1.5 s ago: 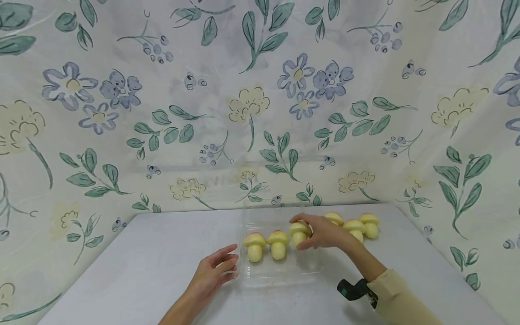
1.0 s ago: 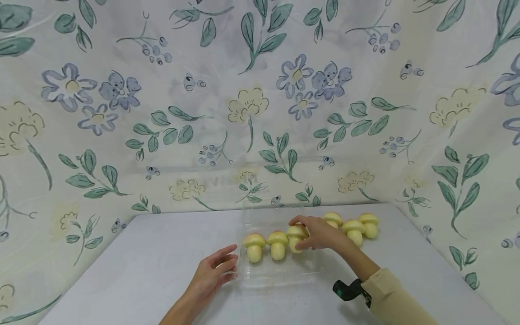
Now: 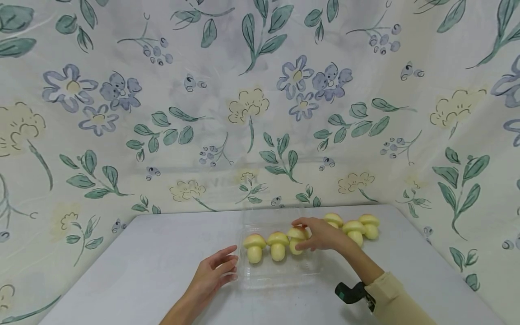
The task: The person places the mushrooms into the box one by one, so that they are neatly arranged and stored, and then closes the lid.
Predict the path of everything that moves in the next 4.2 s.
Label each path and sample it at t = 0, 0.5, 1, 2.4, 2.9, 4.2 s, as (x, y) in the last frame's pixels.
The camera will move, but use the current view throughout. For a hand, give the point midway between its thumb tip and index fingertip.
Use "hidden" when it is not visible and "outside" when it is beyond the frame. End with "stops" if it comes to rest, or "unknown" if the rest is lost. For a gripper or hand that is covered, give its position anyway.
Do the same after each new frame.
right hand: (280, 235) (281, 236) (282, 239) (317, 217) (333, 214) (353, 220)

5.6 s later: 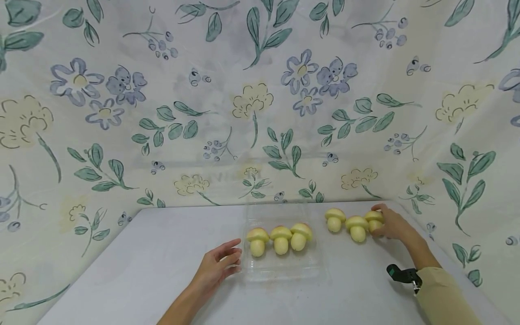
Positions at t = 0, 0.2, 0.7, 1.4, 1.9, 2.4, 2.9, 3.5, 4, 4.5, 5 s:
yellow toy mushroom: (375, 221) (374, 221) (376, 218) (369, 207) (363, 202) (355, 203) (342, 207) (331, 213) (318, 218) (304, 223) (289, 229)
right hand: (358, 220) (357, 220) (357, 216) (351, 204) (345, 200) (337, 201) (325, 205) (313, 212) (300, 219) (287, 222) (274, 228)

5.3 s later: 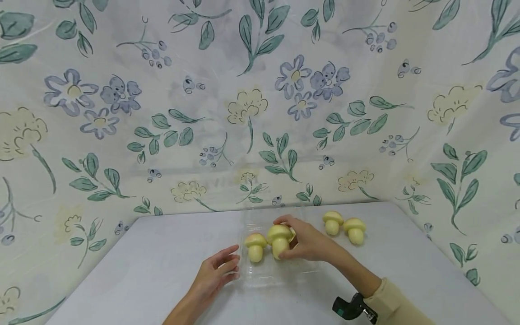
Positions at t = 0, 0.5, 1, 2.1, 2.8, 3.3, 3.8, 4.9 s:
yellow toy mushroom: (279, 239) (270, 247) (260, 252) (255, 264) stops
right hand: (264, 238) (253, 246) (243, 252) (242, 257) (250, 253) (269, 234) (291, 226) (309, 222)

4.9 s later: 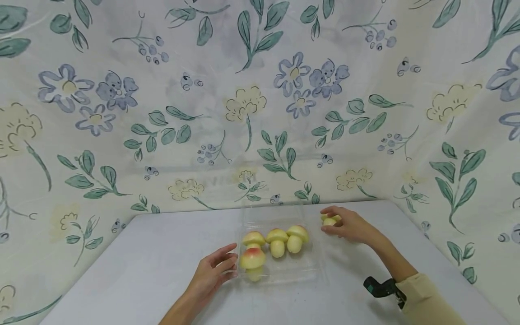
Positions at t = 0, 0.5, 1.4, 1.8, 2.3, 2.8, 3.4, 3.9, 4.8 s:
yellow toy mushroom: (353, 229) (353, 229) (353, 229) (352, 228) (351, 229) (351, 229) (352, 224) (349, 218) (334, 217)
right hand: (307, 220) (316, 215) (328, 220) (333, 226) (332, 227) (332, 228) (333, 222) (329, 216) (314, 215)

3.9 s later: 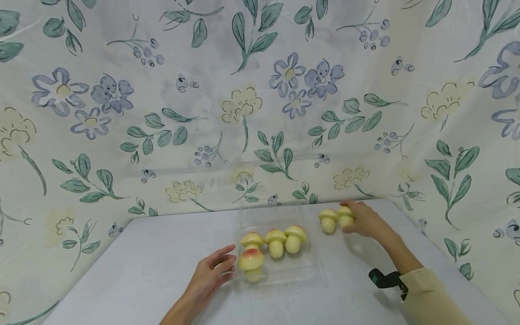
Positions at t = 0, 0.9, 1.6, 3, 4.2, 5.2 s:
yellow toy mushroom: (345, 218) (330, 216) (315, 226) (280, 250) (276, 258) (276, 261)
right hand: (327, 215) (311, 215) (296, 227) (263, 250) (261, 252) (266, 251)

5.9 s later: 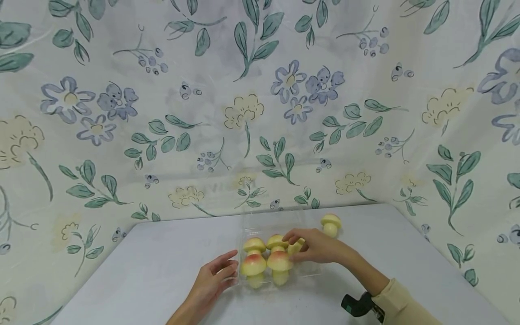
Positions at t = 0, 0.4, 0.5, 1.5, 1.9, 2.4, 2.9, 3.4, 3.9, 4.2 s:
right hand: (273, 248) (281, 237) (284, 234) (307, 217) (311, 217) (313, 221) (311, 223) (311, 226) stops

